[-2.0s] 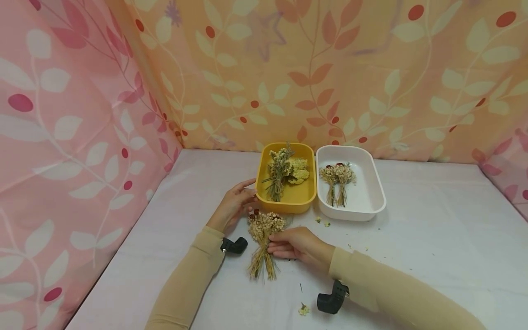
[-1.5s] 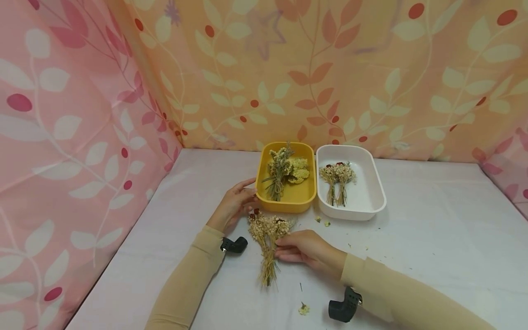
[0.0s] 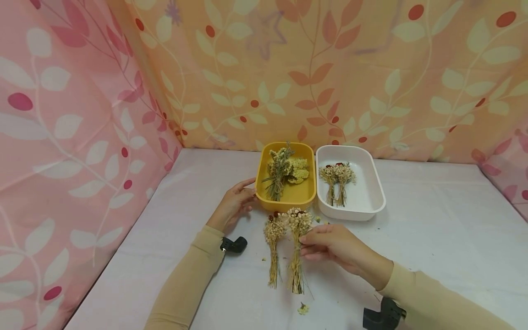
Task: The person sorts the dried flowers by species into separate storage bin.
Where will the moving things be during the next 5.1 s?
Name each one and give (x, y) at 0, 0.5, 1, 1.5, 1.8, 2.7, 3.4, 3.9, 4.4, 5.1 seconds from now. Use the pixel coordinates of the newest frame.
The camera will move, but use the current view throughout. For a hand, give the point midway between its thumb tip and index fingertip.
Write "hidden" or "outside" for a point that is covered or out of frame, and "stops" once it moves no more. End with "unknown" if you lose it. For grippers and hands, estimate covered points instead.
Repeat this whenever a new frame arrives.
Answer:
dried cream flower bunch: (297, 241) (313, 230) (330, 212) (345, 193) (353, 185) (352, 176) (339, 179) stops
right hand: (300, 243) (316, 231) (333, 211) (349, 192) (356, 184) (356, 172) (340, 178) (338, 181) (340, 186) (336, 192)

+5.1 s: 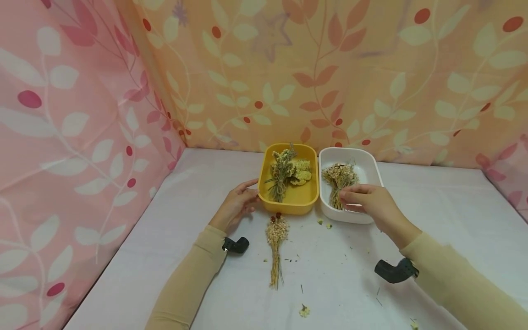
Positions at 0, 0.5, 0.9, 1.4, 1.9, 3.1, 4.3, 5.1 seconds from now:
right hand: (339, 194) (322, 210) (309, 224) (297, 237) (285, 249) (269, 254) (267, 248) (280, 250)

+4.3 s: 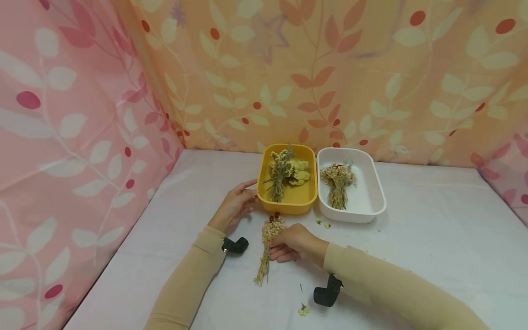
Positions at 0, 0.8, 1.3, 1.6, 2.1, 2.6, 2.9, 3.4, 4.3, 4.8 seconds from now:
dried cream flower bunch with red buds: (268, 245) (278, 247) (287, 245) (293, 242) (307, 235) (319, 223) (327, 218) (342, 199) (351, 182) (349, 179)
right hand: (266, 248) (279, 249) (291, 248) (297, 247) (311, 238) (322, 229) (330, 223) (343, 206) (355, 185) (350, 180)

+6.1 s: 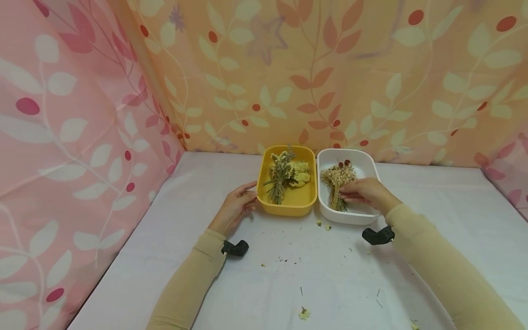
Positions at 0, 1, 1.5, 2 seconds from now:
left hand: (256, 187) (256, 187) (254, 191) (230, 174)
right hand: (340, 190) (354, 190) (384, 188) unknown

